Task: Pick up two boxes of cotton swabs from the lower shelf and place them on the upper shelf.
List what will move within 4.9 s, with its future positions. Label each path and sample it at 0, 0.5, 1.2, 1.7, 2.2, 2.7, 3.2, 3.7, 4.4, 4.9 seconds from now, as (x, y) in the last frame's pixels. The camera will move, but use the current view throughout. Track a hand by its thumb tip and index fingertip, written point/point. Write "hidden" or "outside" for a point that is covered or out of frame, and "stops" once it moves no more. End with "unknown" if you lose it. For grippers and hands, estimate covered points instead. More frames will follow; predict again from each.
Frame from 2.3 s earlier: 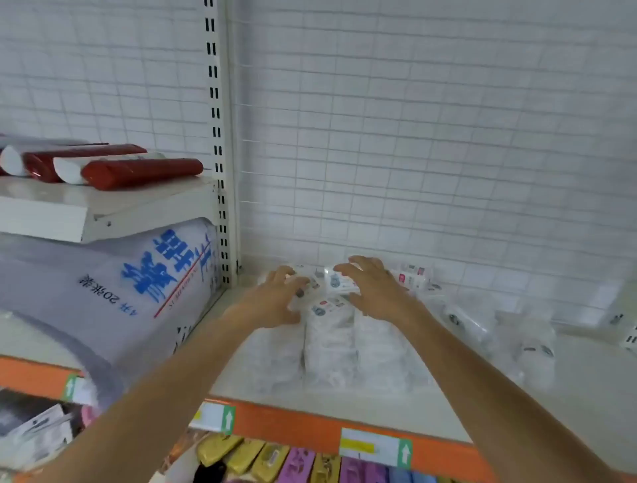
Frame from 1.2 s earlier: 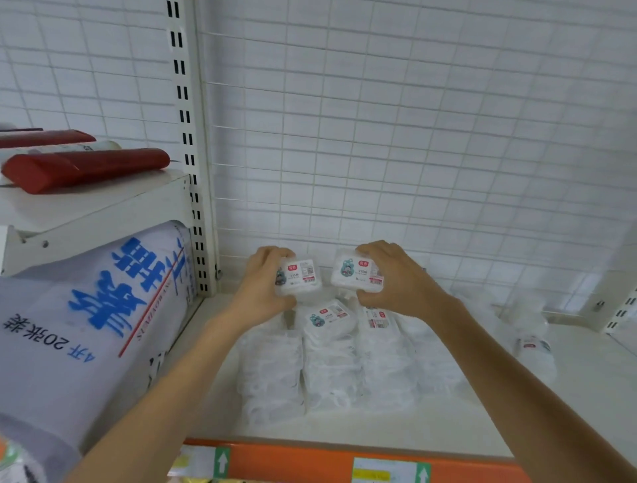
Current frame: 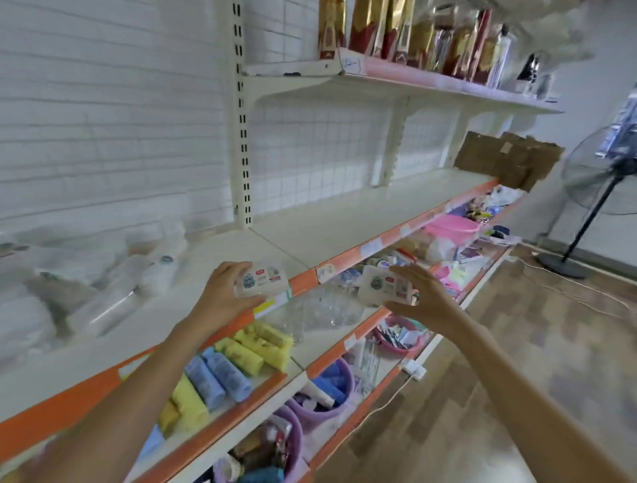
flat clear cotton swab box: (262, 281) (292, 235) (268, 218) stops
flat clear cotton swab box: (387, 287) (379, 228) (298, 211) (285, 211) stops
left hand: (264, 299)/(251, 264) (296, 244)/(281, 224) (269, 234)/(262, 223) (270, 237)/(263, 224) (269, 219)/(262, 207) (292, 265)/(274, 267) (341, 425)/(323, 421) outside outside outside
right hand: (388, 303)/(389, 264) (376, 236)/(375, 213) (302, 215)/(295, 206) (290, 214)/(283, 207) (303, 212)/(296, 202) (365, 238)/(361, 240) (377, 312)/(366, 303) (286, 452)/(254, 440) (2, 368)/outside outside

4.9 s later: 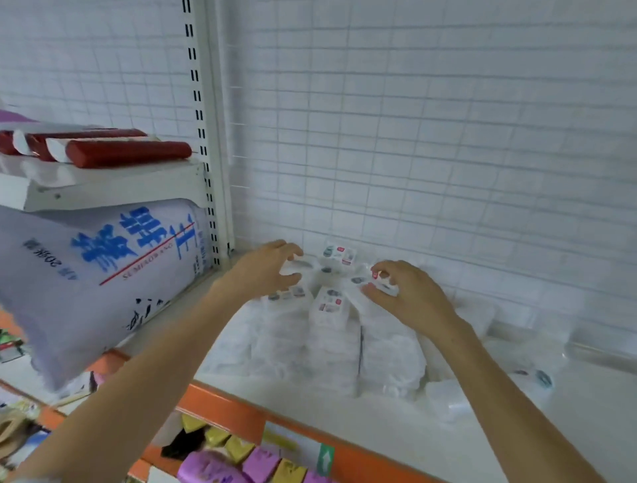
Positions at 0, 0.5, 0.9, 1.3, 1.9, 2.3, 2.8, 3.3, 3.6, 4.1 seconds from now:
flat clear cotton swab box: (338, 256) (334, 255) (338, 255) (317, 255) (336, 344) outside outside outside outside outside
flat clear cotton swab box: (360, 285) (364, 285) (365, 287) (373, 287) (511, 459) hidden hidden hidden outside outside
left hand: (301, 273)/(303, 250) (326, 277)/(344, 236) (335, 275)/(343, 243) (315, 270)/(325, 236) (324, 367)/(356, 313) outside outside outside outside outside
right hand: (363, 286)/(370, 267) (345, 296)/(370, 270) (352, 299)/(374, 288) (364, 303)/(392, 271) outside/(539, 430) unknown

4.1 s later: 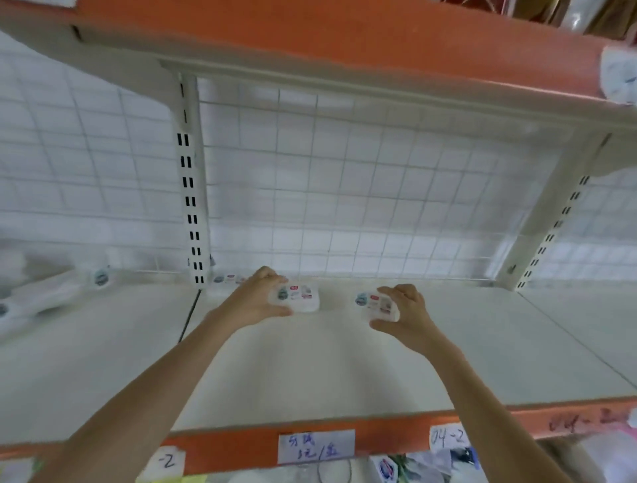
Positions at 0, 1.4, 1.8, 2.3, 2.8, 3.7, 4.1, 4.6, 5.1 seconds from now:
flat clear cotton swab box: (297, 296) (311, 284) stops
flat clear cotton swab box: (375, 305) (347, 284) stops
left hand: (296, 311)/(289, 276) (304, 291)/(294, 272) (284, 308)/(280, 288) outside unknown
right hand: (370, 323)/(378, 287) (349, 288)/(353, 274) (392, 313)/(392, 292) outside outside outside outside outside outside

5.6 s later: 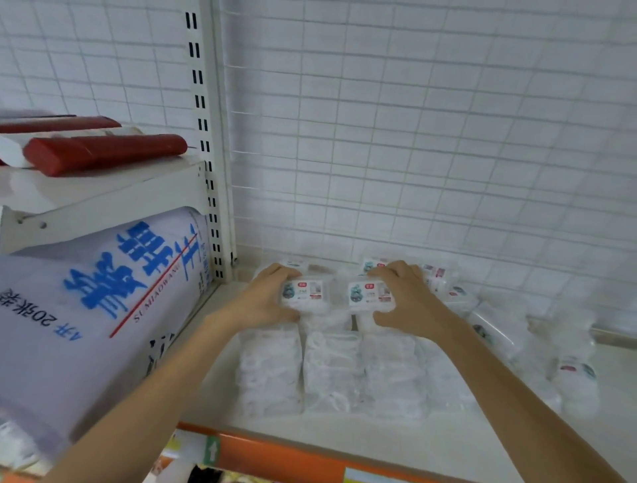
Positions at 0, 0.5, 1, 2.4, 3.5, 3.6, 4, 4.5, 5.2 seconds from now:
flat clear cotton swab box: (305, 293) (303, 293) (339, 350) outside outside outside outside outside outside
flat clear cotton swab box: (369, 294) (423, 296) (483, 358) hidden outside outside outside outside outside
left hand: (305, 317)/(300, 273) (300, 316)/(295, 269) (338, 379)/(326, 321) outside outside outside outside outside outside
right hand: (371, 313)/(366, 269) (420, 317)/(425, 269) (482, 385)/(487, 329) unknown

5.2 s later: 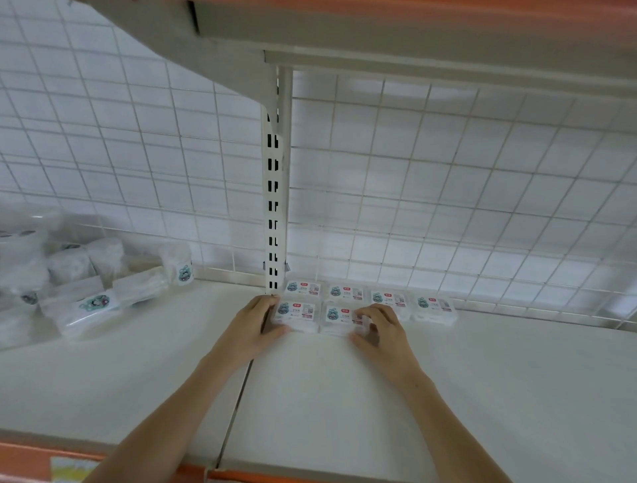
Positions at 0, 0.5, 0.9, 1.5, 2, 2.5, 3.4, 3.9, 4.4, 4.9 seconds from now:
left hand: (288, 327)/(280, 299) (286, 325)/(280, 299) (288, 329)/(277, 286) outside unknown
right hand: (354, 335)/(354, 317) (353, 339)/(354, 315) (351, 342)/(374, 316) outside outside outside outside outside outside/(17, 215) outside/(16, 199)

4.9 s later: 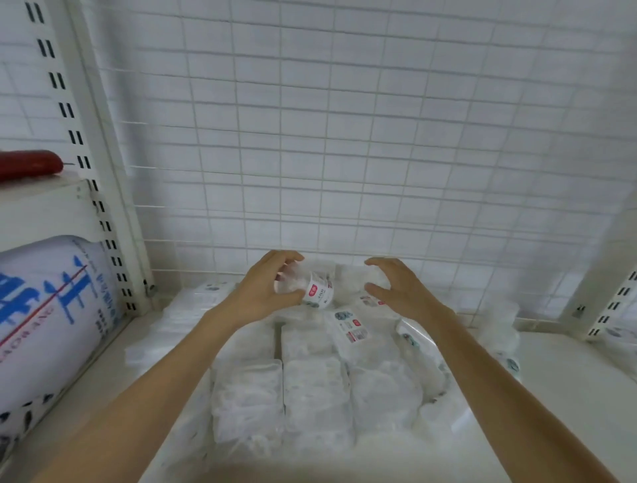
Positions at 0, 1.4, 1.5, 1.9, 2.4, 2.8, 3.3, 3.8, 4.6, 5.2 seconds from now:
round clear cotton swab container: (313, 290) (267, 300) (287, 307) (505, 411) outside outside outside outside outside outside
round clear cotton swab container: (370, 298) (335, 301) (352, 318) outside hidden hidden outside outside outside outside
left hand: (308, 294)/(306, 261) (281, 270)/(283, 258) (302, 276)/(304, 263) (527, 378)/(525, 359) outside outside outside outside outside outside
right hand: (365, 288)/(364, 264) (343, 274)/(334, 268) (355, 283)/(349, 285) outside unknown

